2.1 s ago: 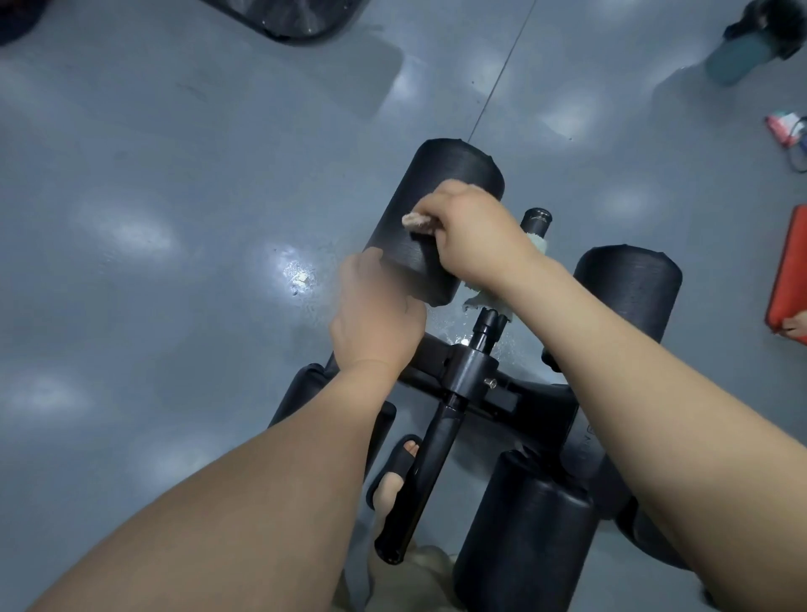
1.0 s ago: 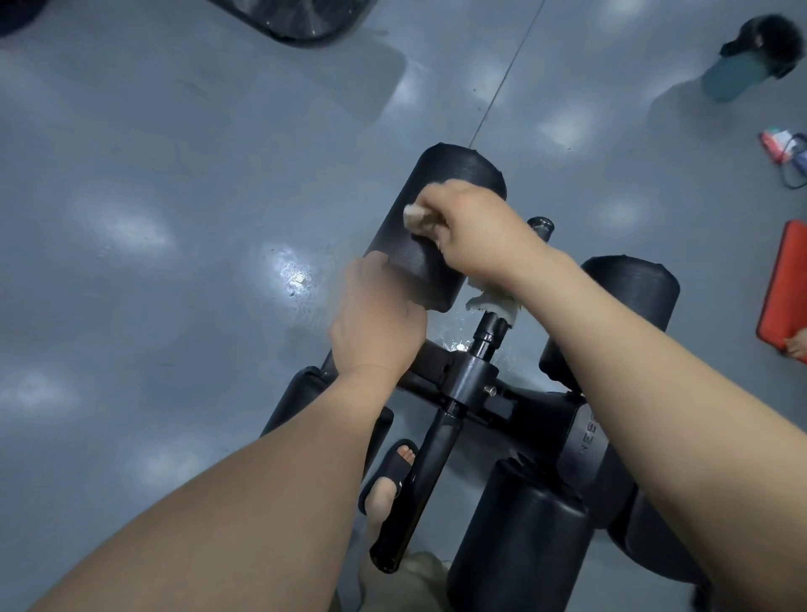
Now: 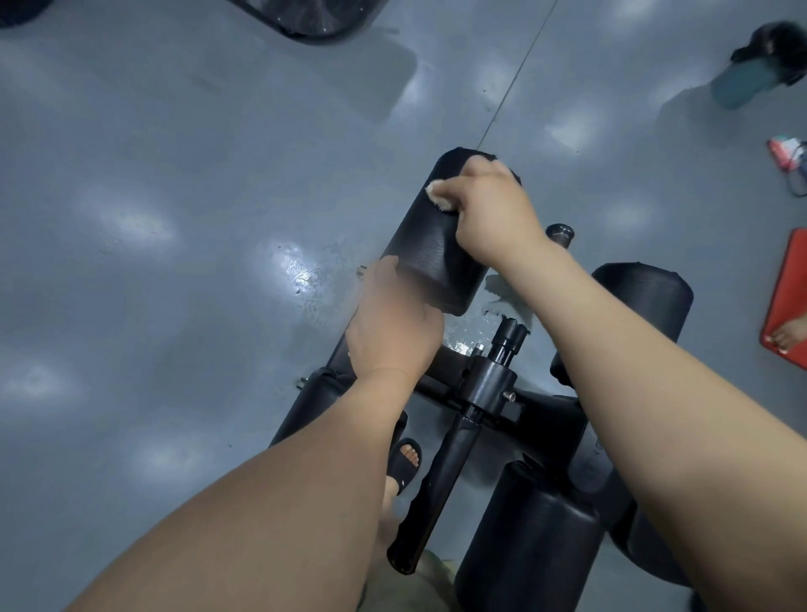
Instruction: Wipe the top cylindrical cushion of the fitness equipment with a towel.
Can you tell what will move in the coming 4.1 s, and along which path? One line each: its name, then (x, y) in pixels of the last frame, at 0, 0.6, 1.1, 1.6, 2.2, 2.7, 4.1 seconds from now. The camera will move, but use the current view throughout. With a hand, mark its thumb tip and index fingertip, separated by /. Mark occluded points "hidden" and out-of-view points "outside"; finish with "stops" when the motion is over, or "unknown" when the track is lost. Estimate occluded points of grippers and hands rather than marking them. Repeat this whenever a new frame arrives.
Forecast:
small beige towel: (440, 196) (418, 267) (483, 176) (438, 254) (449, 206) (489, 155) (496, 156)
left hand: (429, 304)/(394, 259) (432, 306)/(391, 261) (429, 303)/(390, 261) (431, 307)/(391, 263) (426, 309)/(398, 266) (430, 307)/(410, 265) (431, 302)/(398, 258)
right hand: (476, 211)/(448, 214) (439, 280)/(411, 264) (513, 189)/(504, 174) (459, 266)/(447, 254) (474, 219)/(456, 217) (519, 159)/(503, 156) (512, 162)/(500, 166)

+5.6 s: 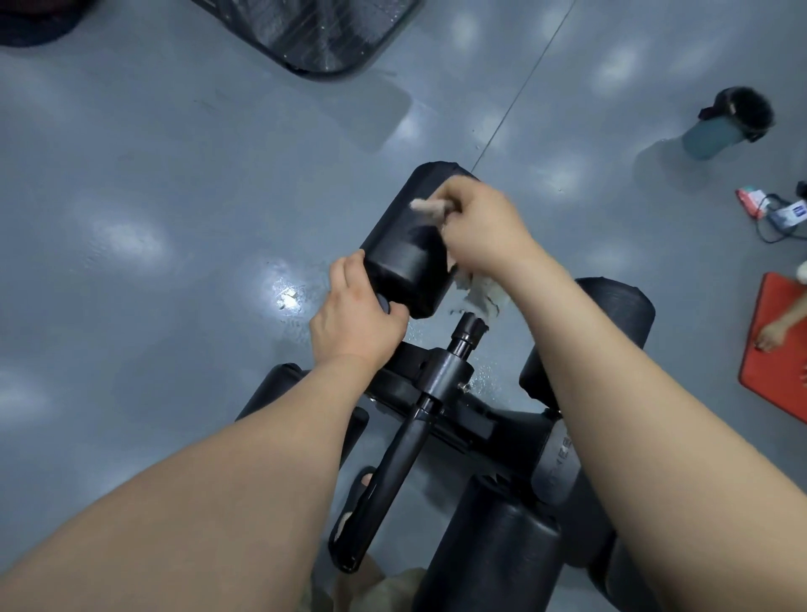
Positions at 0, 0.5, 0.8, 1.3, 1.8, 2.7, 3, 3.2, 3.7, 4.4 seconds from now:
small beige towel: (432, 211) (457, 180) (468, 159) (447, 172) (429, 199) (386, 264) (395, 276) (450, 226) (428, 212) (435, 209)
right hand: (452, 218)/(429, 215) (455, 171)/(465, 176) (491, 160)/(471, 146) (479, 186)/(460, 188) (465, 214)/(443, 213) (420, 273)/(401, 270) (418, 272)/(396, 265) (469, 186)/(464, 200) (445, 213)/(433, 207) (449, 175)/(442, 188)

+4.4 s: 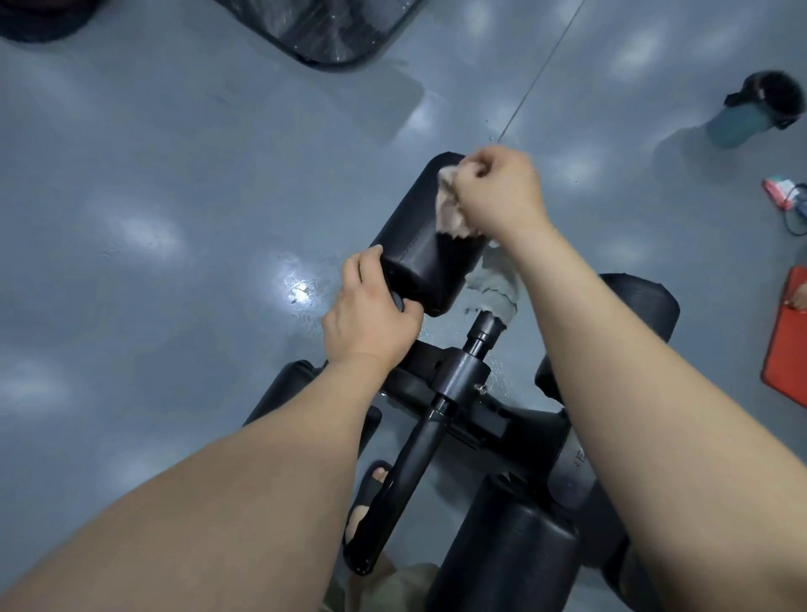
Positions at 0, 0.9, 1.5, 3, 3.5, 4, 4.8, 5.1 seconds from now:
small beige towel: (451, 203) (470, 156) (425, 216) (460, 181) (478, 153) (455, 173) (406, 250) (403, 286)
right hand: (466, 168)/(458, 182) (489, 170)/(475, 154) (450, 223)/(430, 205) (492, 184)/(472, 169) (503, 163)/(486, 140) (482, 179)/(461, 164) (434, 254)/(408, 240) (424, 287)/(400, 277)

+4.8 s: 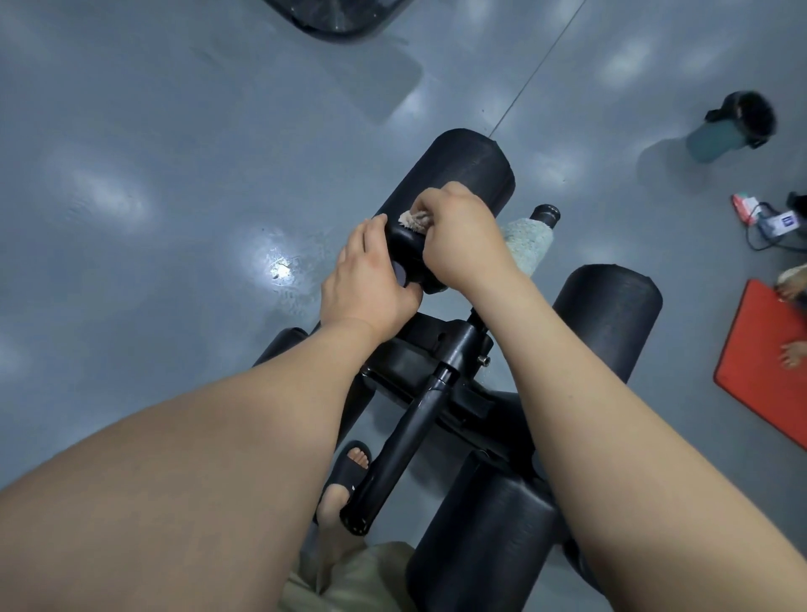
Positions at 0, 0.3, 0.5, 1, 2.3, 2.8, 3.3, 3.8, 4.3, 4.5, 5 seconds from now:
small beige towel: (415, 221) (410, 256) (451, 208) (468, 173) (471, 147) (455, 193) (445, 184) (434, 210) (424, 233) (459, 210) (459, 168)
left hand: (415, 280)/(378, 214) (417, 282)/(380, 217) (412, 281)/(389, 220) (411, 279)/(395, 221) (410, 280)/(395, 222) (413, 279)/(382, 215) stops
right hand: (443, 227)/(417, 211) (431, 258)/(407, 248) (477, 216)/(459, 197) (490, 159)/(480, 140) (475, 176)/(456, 162) (452, 224)/(437, 223) (442, 188)/(454, 184) (454, 224)/(448, 228) (442, 260)/(427, 263) (475, 199)/(463, 214) (463, 179)/(449, 182)

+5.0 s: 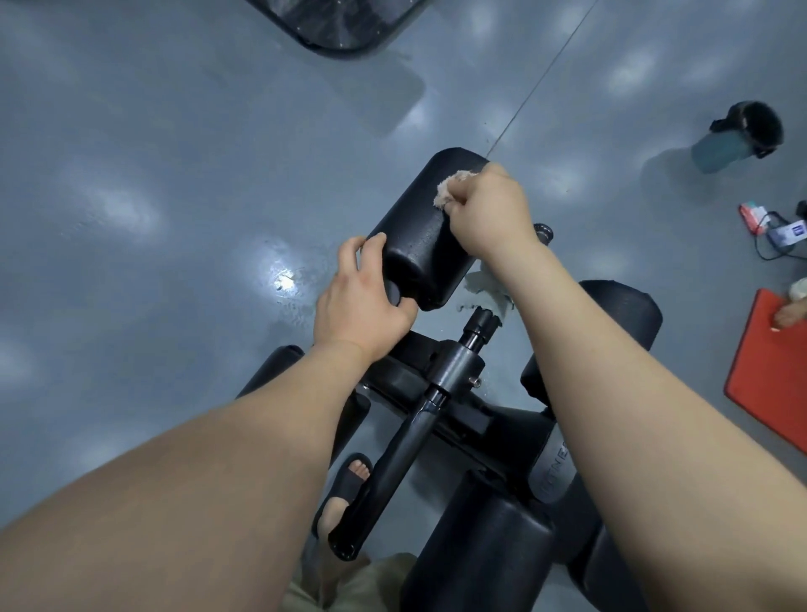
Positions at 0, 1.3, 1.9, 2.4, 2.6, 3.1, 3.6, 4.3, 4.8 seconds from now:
small beige towel: (451, 189) (485, 167) (446, 188) (415, 235) (408, 250) (412, 253) (480, 155) (458, 155) (453, 168)
right hand: (456, 199)/(442, 203) (501, 164)/(487, 172) (465, 202)/(442, 201) (436, 244)/(416, 241) (431, 265)/(410, 256) (434, 257)/(414, 266) (502, 133)/(482, 125) (480, 151)/(477, 160) (484, 183)/(467, 173)

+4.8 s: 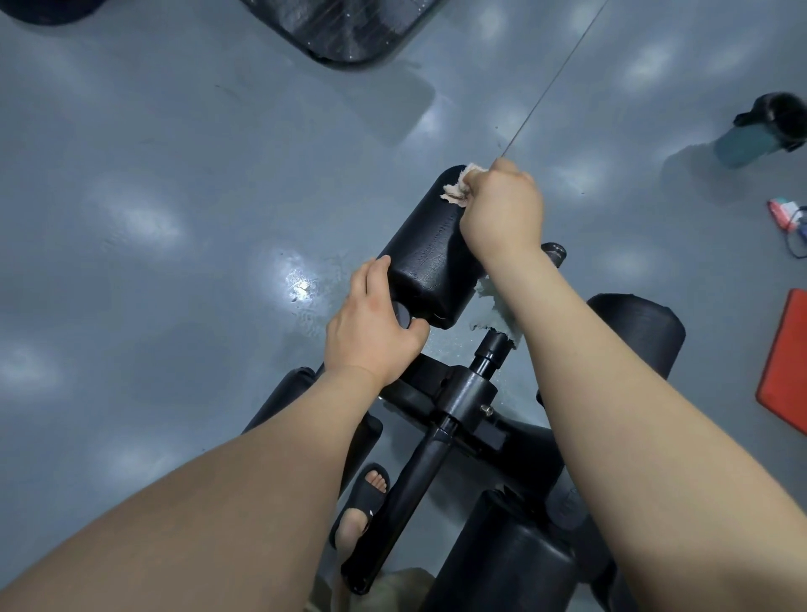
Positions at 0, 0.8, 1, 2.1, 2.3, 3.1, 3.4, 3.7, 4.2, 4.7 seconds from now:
small beige towel: (462, 187) (426, 247) (423, 258) (495, 175) (490, 173) (416, 254) (407, 292) (494, 190) (413, 250) (412, 249)
left hand: (419, 316)/(383, 255) (420, 318)/(384, 258) (421, 318)/(383, 259) (419, 314)/(385, 257) (421, 314)/(385, 257) (424, 320)/(385, 261) (417, 319)/(392, 264) (419, 319)/(390, 266) (419, 317)/(388, 264) (417, 320)/(392, 270)
right hand: (493, 201)/(476, 191) (453, 263)/(442, 259) (449, 274)/(441, 274) (510, 172)/(494, 164) (508, 190)/(487, 168) (443, 270)/(419, 260) (430, 300)/(406, 296) (509, 197)/(496, 192) (435, 260)/(413, 250) (424, 258)/(414, 230)

